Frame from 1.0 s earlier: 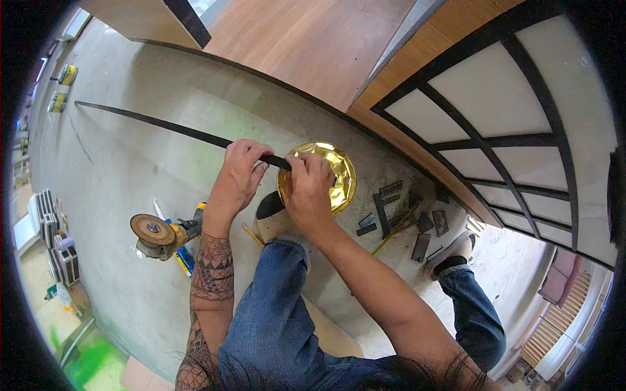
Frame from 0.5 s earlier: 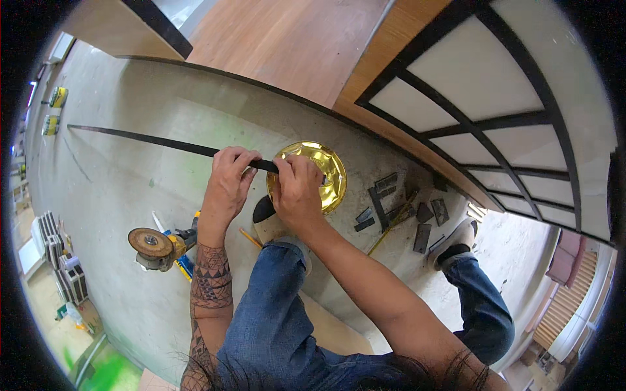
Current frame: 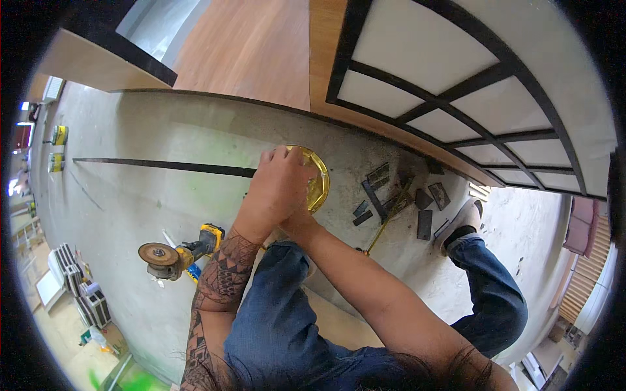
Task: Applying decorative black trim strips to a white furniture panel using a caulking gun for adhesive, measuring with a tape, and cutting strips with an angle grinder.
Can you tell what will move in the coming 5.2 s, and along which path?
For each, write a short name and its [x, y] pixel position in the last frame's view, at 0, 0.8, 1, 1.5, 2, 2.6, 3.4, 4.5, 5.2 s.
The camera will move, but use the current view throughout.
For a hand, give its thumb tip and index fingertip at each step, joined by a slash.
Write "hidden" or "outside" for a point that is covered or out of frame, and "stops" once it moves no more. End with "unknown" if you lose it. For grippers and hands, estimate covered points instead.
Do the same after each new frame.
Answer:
long black trim strip: [192, 167] [181, 163] [168, 164] [165, 164] [154, 165] [165, 164] stops
yellow cordless angle grinder: [184, 255] [184, 255] [184, 255] [200, 247] [194, 233] [224, 214] [228, 211] hidden [228, 215]
left hand: [305, 185]/[316, 173] [316, 175]/[318, 166] [248, 228]/[242, 216] [215, 234]/[201, 238] [220, 234]/[205, 226] [240, 232]/[219, 209] [241, 232]/[224, 211] unknown
right hand: [260, 185]/[264, 163] [266, 180]/[271, 160] [272, 180]/[268, 164] [284, 176]/[278, 160] [286, 175]/[280, 159] [284, 177]/[277, 161] [283, 181]/[276, 163] stops

